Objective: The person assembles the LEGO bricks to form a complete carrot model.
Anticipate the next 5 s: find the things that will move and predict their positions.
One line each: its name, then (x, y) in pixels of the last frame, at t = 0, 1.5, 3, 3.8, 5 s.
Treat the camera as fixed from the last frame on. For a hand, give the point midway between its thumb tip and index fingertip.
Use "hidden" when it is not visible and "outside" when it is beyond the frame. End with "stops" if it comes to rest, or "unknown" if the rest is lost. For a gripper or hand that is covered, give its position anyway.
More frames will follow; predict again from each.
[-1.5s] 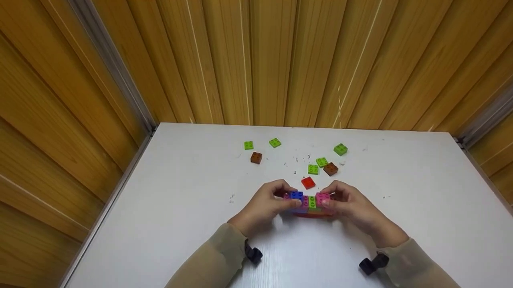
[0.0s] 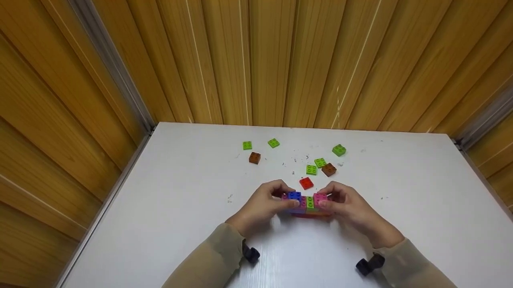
right hand: (322, 203) (323, 203) (333, 171) (331, 172) (328, 170)

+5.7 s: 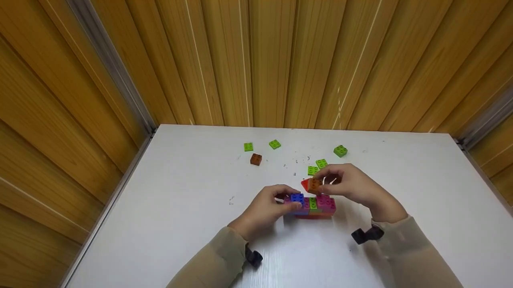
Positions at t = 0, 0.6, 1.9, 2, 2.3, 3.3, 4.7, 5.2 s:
brown square brick: (314, 186) (311, 196) (310, 199) stops
left hand: (306, 203) (306, 203) (306, 204) (306, 204) (306, 203) (306, 203) (258, 160) (260, 162)
right hand: (320, 188) (317, 198) (314, 203) (314, 204) (312, 204) (325, 201) stops

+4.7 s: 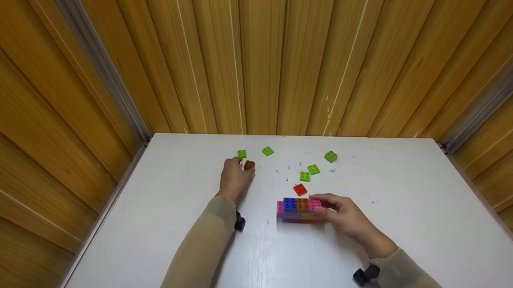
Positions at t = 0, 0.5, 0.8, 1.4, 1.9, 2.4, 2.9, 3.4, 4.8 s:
brown square brick: (249, 166) (248, 165) (251, 166) (275, 172) (289, 184) (296, 200) stops
left hand: (252, 166) (254, 168) (256, 169) (276, 174) (293, 188) (299, 202) (304, 203) stops
right hand: (316, 205) (318, 205) (321, 210) (321, 212) (321, 212) (320, 212) (321, 212) (320, 212) (338, 182)

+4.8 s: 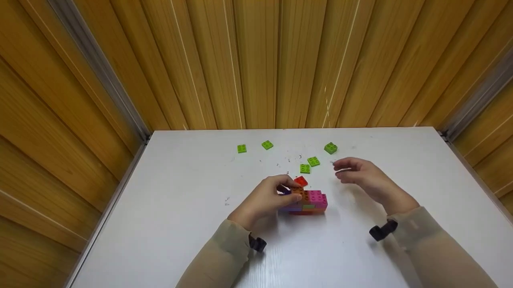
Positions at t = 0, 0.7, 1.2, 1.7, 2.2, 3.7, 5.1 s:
tall green square brick: (330, 148) (330, 148) (329, 148) (331, 148) (322, 158) (309, 192) (309, 192)
right hand: (339, 173) (338, 143) (337, 150) (338, 150) (327, 159) (315, 194) (312, 193)

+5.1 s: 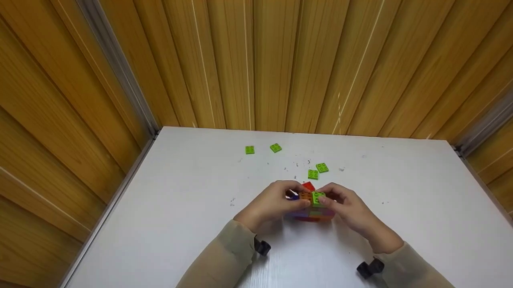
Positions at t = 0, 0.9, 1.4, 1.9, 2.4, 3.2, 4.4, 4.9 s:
red square brick: (309, 186) (309, 186) (309, 186) (309, 186) (309, 186) (309, 186) (303, 185) (293, 178)
left hand: (315, 203) (315, 203) (315, 203) (315, 203) (315, 203) (308, 188) (308, 190) (297, 183)
right hand: (320, 200) (320, 200) (319, 201) (321, 200) (330, 207) stops

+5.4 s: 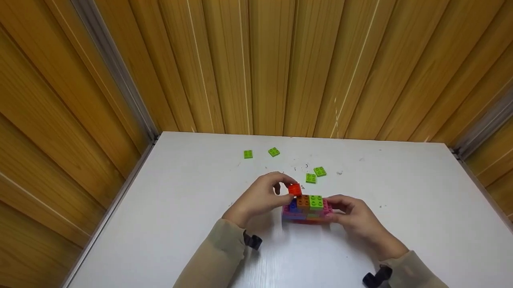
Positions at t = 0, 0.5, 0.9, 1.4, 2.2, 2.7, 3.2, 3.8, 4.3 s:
red square brick: (294, 190) (296, 197) stops
left hand: (300, 195) (302, 201) (306, 203) (304, 202) (305, 202) (306, 204) (303, 211) stops
right hand: (328, 211) (328, 212) (328, 212) (328, 212) (328, 211) (328, 212) (329, 211) (334, 205) (337, 170)

